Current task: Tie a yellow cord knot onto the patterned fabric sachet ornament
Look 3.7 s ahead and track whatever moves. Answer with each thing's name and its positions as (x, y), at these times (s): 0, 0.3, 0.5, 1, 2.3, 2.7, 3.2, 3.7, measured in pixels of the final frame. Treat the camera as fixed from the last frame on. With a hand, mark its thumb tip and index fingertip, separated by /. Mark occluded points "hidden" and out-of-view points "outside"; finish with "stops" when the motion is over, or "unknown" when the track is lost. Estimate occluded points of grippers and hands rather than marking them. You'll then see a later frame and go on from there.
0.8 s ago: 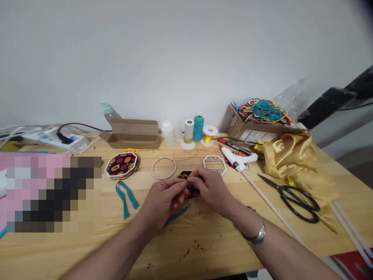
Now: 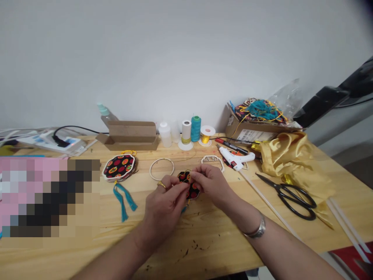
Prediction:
yellow cord on patterned fabric sachet: (189, 180) (188, 182) (186, 180) (184, 178) stops
left hand: (185, 190)/(191, 186) (187, 195)/(195, 191) (186, 188)/(190, 183) (190, 187)/(194, 182) (186, 186)/(188, 187) (184, 182)/(184, 185) (181, 180)/(181, 180) (183, 180)/(182, 179)
right hand: (190, 173)/(192, 179) (188, 175)/(192, 181) (188, 175)/(191, 179) (186, 180)/(187, 186) (183, 180)/(186, 183) (188, 183)/(185, 186) (185, 194)/(183, 195) (188, 181)/(187, 185)

